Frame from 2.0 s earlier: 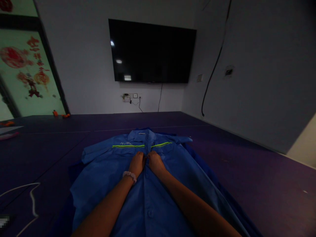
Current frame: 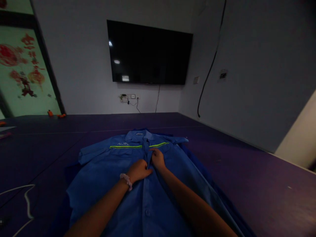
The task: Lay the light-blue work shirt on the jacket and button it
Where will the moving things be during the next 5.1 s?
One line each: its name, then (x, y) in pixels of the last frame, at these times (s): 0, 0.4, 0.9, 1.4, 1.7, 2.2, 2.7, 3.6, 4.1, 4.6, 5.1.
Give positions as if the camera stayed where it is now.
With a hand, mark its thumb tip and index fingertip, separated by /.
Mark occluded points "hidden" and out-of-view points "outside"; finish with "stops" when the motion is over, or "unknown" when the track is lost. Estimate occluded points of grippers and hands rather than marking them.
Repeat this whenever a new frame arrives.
left hand: (151, 171)/(145, 174) (146, 177)/(143, 178) (144, 176)/(143, 178) (146, 172)/(144, 177) (147, 175)/(145, 175) (145, 175)/(144, 173) (146, 175)/(145, 173) (145, 175)/(142, 181) (146, 184)/(145, 181) (145, 180)/(145, 183) (145, 181)/(148, 181)
right hand: (153, 154)/(148, 151) (149, 163)/(146, 163) (145, 178)/(144, 177) (145, 178)/(146, 180) (145, 179)/(147, 180) (145, 179)/(145, 178) (145, 178)/(146, 179) (147, 178)/(147, 180) (147, 177)/(147, 180) (148, 178)/(146, 180) (150, 180)/(141, 173)

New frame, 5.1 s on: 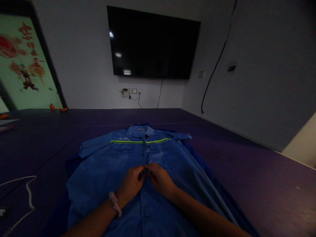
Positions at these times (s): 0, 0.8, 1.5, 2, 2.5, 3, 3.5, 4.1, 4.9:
left hand: (146, 176)/(149, 176) (145, 177)/(148, 180) (145, 176)/(147, 180) (145, 177)/(148, 178) (144, 176)/(142, 180) (144, 178)/(143, 179) (144, 176)/(144, 181) (145, 177)/(144, 180) (147, 181)/(145, 187)
right hand: (151, 175)/(142, 169) (151, 176)/(144, 175) (150, 175)/(145, 176) (150, 175)/(146, 176) (151, 175)/(146, 175) (150, 176)/(142, 174) (150, 176)/(144, 174) (149, 173)/(146, 174) (151, 172)/(150, 175)

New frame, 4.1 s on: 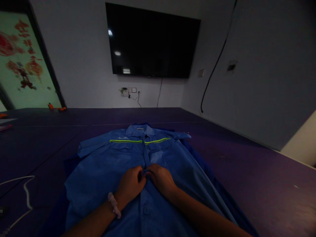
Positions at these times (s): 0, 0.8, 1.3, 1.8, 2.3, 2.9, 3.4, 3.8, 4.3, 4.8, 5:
left hand: (144, 176)/(143, 180) (146, 180)/(144, 186) (152, 208)/(145, 209) (149, 203)/(143, 209) (147, 203)/(143, 212) (146, 208)/(140, 215) (145, 204)/(142, 213) (145, 205)/(142, 213) (147, 204)/(141, 214) (150, 225)/(144, 222) (149, 220)/(144, 224)
right hand: (148, 173)/(146, 173) (150, 171)/(149, 174) (152, 168)/(149, 165) (145, 210)/(151, 215) (146, 219)/(149, 216) (149, 213)/(152, 216) (147, 217)/(149, 215) (146, 220)/(149, 219) (147, 212)/(152, 219) (149, 212)/(153, 226) (149, 212)/(153, 226)

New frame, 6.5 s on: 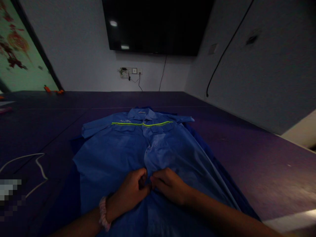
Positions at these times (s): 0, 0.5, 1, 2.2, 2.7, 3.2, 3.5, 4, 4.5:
light-blue work shirt: (148, 160) (148, 159) (149, 159) (149, 159) (148, 161) (148, 168) stops
left hand: (151, 185)/(148, 185) (150, 184)/(152, 184) (150, 184)/(152, 182) (151, 182)/(151, 187) (153, 185)/(150, 179) outside outside outside outside
right hand: (152, 179)/(154, 192) (152, 180)/(154, 191) (152, 179)/(155, 191) (152, 179)/(154, 190) (153, 173)/(157, 181) (166, 224)/(166, 226) outside unknown

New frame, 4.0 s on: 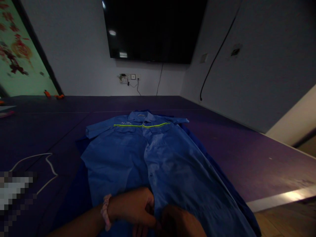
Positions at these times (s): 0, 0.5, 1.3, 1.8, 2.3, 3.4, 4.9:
left hand: (158, 231)/(155, 236) (158, 230)/(148, 230) outside/(156, 233) (159, 228)/(154, 231) (161, 231)/(163, 225) (156, 220)/(155, 225) (84, 183)/(86, 183)

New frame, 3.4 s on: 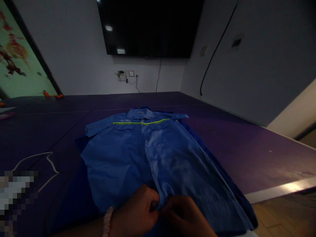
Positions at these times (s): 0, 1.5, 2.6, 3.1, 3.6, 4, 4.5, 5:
light-blue work shirt: (149, 159) (151, 159) (155, 156) (152, 155) (147, 155) (145, 151) (144, 145) (144, 146)
left hand: (154, 213)/(153, 218) (84, 180)/(86, 180) (100, 161)/(100, 163) unknown
right hand: (165, 212)/(164, 218) (155, 222)/(149, 212) (162, 174)/(153, 178) (172, 193)/(163, 187) (191, 163)/(185, 152) (151, 146)/(141, 139) (142, 122)/(144, 125) (151, 116)/(150, 120)

